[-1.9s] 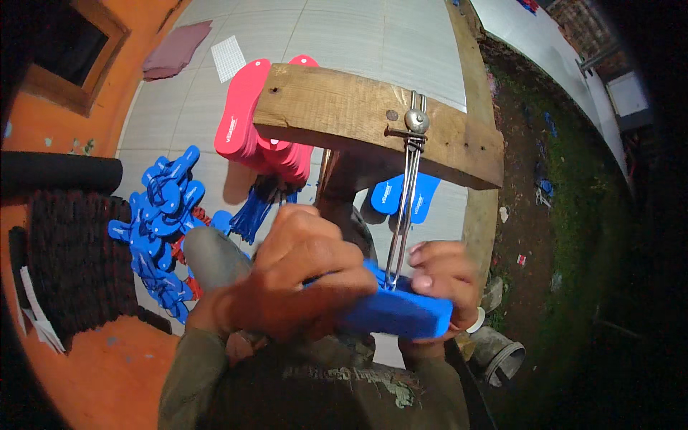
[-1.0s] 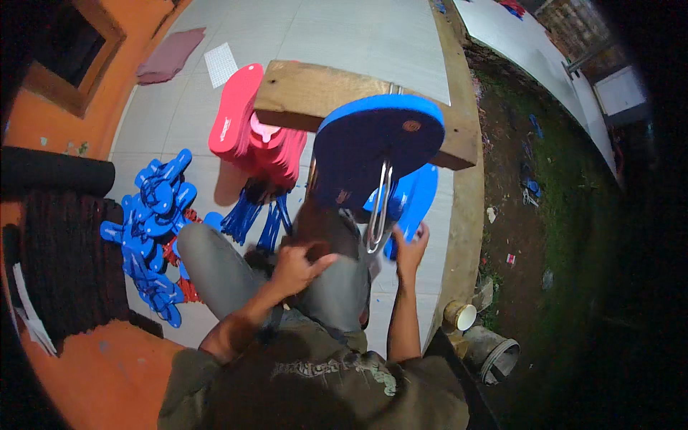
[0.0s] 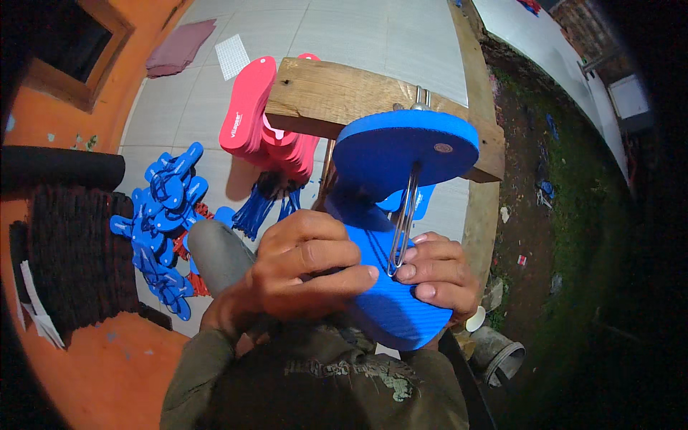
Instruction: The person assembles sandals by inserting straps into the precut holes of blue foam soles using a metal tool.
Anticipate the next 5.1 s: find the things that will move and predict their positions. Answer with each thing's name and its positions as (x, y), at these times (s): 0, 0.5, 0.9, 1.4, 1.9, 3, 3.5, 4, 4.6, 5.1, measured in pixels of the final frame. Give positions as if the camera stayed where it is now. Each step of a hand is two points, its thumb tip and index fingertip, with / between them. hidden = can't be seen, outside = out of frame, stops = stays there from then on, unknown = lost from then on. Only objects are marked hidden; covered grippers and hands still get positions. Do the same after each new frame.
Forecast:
blue foam sandal sole: (382, 274) (402, 164) stops
blue Y-shaped sandal strap: hidden hidden hidden (282, 221) (310, 257) (343, 253) (324, 266) (323, 277) (332, 287) (332, 289)
left hand: (351, 282)/(370, 272) (302, 167)/(248, 154) (298, 214)/(289, 213) (269, 200)/(277, 203) (303, 267)/(301, 251) (348, 270)/(351, 263) (323, 258)/(323, 261) (321, 275)/(324, 280) (326, 305)/(331, 304) (338, 307)/(333, 308)
right hand: (414, 303)/(413, 293) (453, 209)/(508, 201) (315, 252)/(321, 252) (315, 251)/(321, 245) (311, 263)/(308, 254) (347, 222)/(345, 224) (344, 259)/(334, 260) (342, 252)/(326, 258) (350, 277)/(340, 278) (358, 281)/(347, 282)

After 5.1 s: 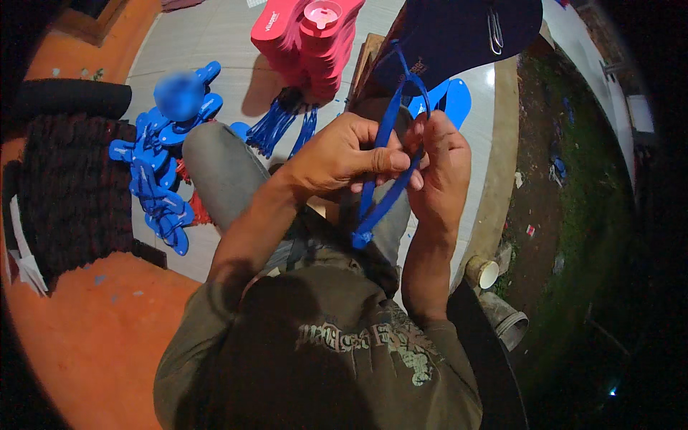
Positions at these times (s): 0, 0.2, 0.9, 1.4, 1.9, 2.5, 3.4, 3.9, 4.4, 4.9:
blue foam sandal sole: (460, 38) (460, 38) (460, 38) (460, 38) (460, 38) (460, 38) (450, 33) (470, 52) (430, 174) (382, 133)
blue Y-shaped sandal strap: (393, 145) (394, 154) (379, 161) (384, 144) (350, 163) (472, 102) (479, 53) (453, 136) (406, 237) (408, 208)
left hand: (405, 162)/(391, 174) (404, 157)/(395, 171) (380, 189)/(364, 178) (345, 154)/(337, 141) (336, 171)/(329, 158) (359, 176)/(342, 146) (347, 163)/(338, 144) outside/(476, 7) (441, 191)/(418, 131) (359, 128)/(353, 108)
right hand: (435, 118)/(416, 130) (423, 123)/(413, 133) (393, 142)/(391, 135) (418, 120)/(409, 119) (366, 131)/(359, 129) (487, 88)/(482, 80) (492, 15)/(500, 15) (512, 23)/(508, 21) (436, 166)/(455, 131) (428, 132)/(444, 108)

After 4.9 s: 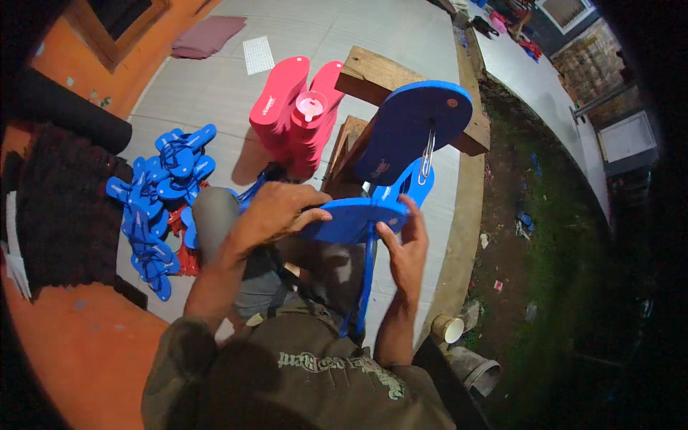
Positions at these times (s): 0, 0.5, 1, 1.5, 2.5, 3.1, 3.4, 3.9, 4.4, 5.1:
blue foam sandal sole: (349, 220) (364, 193) (391, 234) (404, 223) (405, 139) (405, 139) (421, 128) (412, 135) (407, 133) (374, 310)
blue Y-shaped sandal strap: (365, 279) (350, 269) hidden hidden (367, 223) (378, 201) (386, 195) (393, 203) (392, 202) (371, 210)
left hand: (332, 221)/(328, 204) (360, 204)/(358, 180) (386, 216)/(401, 202) (397, 190)/(400, 165) (333, 243)/(332, 226) (367, 117)/(368, 99) (433, 113)/(415, 79) (459, 128)/(434, 100) (450, 108)/(429, 103) (419, 161)/(405, 137)
right hand: (383, 223)/(398, 202) (378, 234)/(386, 220) (424, 230)/(426, 207) (432, 201)/(432, 193) (388, 275)/(393, 259) (470, 231)/(464, 221) (416, 165)/(407, 170) (428, 194)/(406, 187) (433, 165)/(413, 186) (438, 159)/(439, 144)

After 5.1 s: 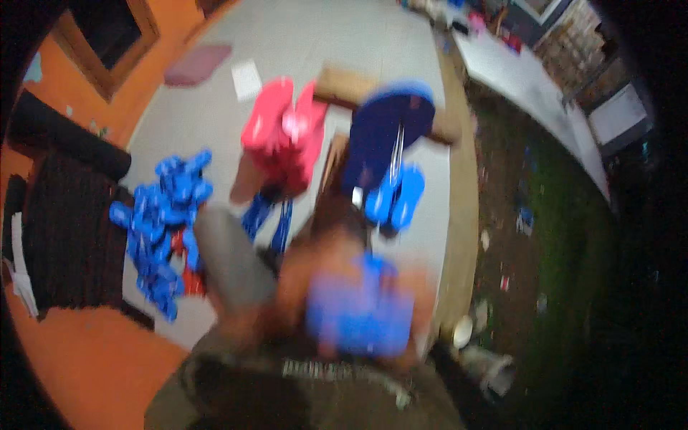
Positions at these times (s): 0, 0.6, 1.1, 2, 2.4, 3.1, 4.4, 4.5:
blue foam sandal sole: (360, 312) (383, 233) (407, 156) (400, 158) (401, 158) (370, 292) (307, 269) (312, 271)
blue Y-shaped sandal strap: (344, 218) (325, 224) (355, 156) (384, 199) (382, 205) hidden (305, 264) (311, 266)
left hand: (373, 172)/(364, 155) (360, 222)/(368, 197) (382, 158)/(367, 151) (375, 205)/(363, 200) (378, 180)/(363, 197) (345, 215)/(336, 190) (299, 251)/(293, 248) (301, 253)/(294, 249)
right hand: (394, 170)/(396, 157) (394, 224)/(395, 211) (398, 163)/(411, 153) (397, 157)/(411, 141) (399, 161)/(409, 143) (372, 259)/(367, 248) (336, 261)/(332, 258) (338, 262)/(334, 259)

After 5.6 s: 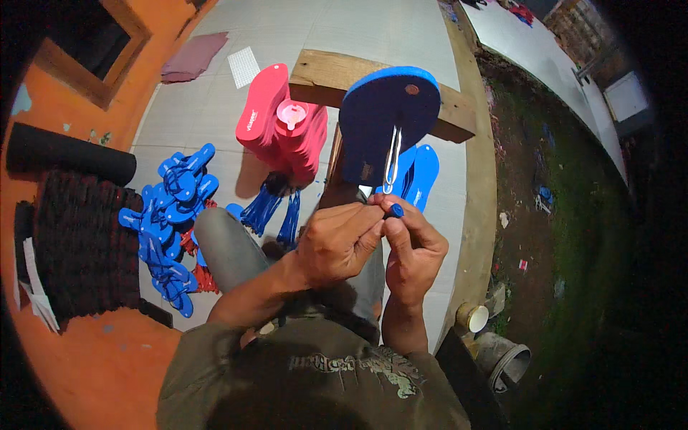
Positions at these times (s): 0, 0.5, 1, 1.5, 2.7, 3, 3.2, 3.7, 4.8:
blue foam sandal sole: (387, 124) (382, 119) (384, 120) (384, 199) (370, 226) (362, 231) (362, 219) (398, 194) (376, 122)
blue Y-shaped sandal strap: (393, 211) (379, 189) (254, 239) (334, 300) hidden hidden hidden hidden (343, 213)
left hand: (375, 227)/(375, 214) (372, 196)/(370, 188) (375, 177)/(358, 173) (386, 196)/(373, 174) (359, 247)/(358, 214) (358, 247)/(375, 220) (359, 236)/(374, 212) (382, 178)/(365, 138) (331, 220)/(334, 221)
right hand: (379, 226)/(384, 208) (408, 78)/(417, 73) (395, 100)/(404, 97) (390, 189)/(400, 182) (378, 240)/(383, 217) (396, 239)/(396, 216) (394, 238)/(396, 209) (413, 186)/(424, 183) (344, 235)/(344, 224)

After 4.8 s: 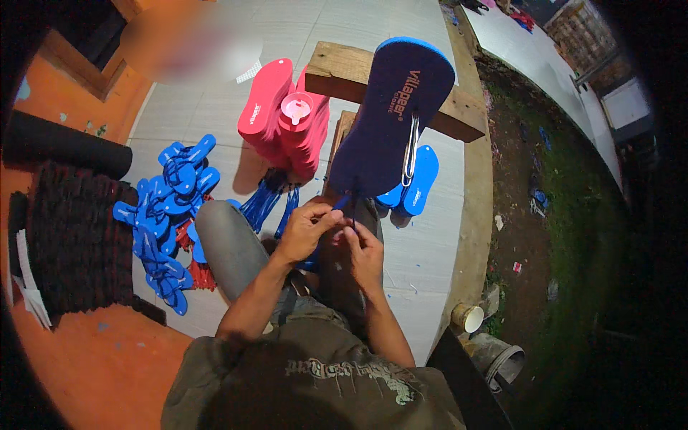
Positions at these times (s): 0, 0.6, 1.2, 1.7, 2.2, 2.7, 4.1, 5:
blue foam sandal sole: (389, 118) (389, 118) (389, 118) (389, 118) (389, 118) (403, 111) (392, 120) (399, 248)
blue Y-shaped sandal strap: (348, 210) (349, 210) (362, 202) (363, 186) (361, 198) hidden (387, 207) hidden
left hand: (337, 216)/(339, 217) (342, 217)/(339, 233) (327, 236)/(332, 229) (235, 177)/(270, 171) (263, 122)/(277, 132) (401, 68)/(391, 38) (437, 65)/(413, 66) (387, 260)/(382, 224)
right hand: (348, 231)/(348, 221) (340, 269)/(329, 259) (446, 244)/(435, 225) (465, 230)/(459, 226) (469, 201)/(459, 186) (424, 137)/(417, 144) (414, 174)/(393, 196) (387, 252)/(410, 227)

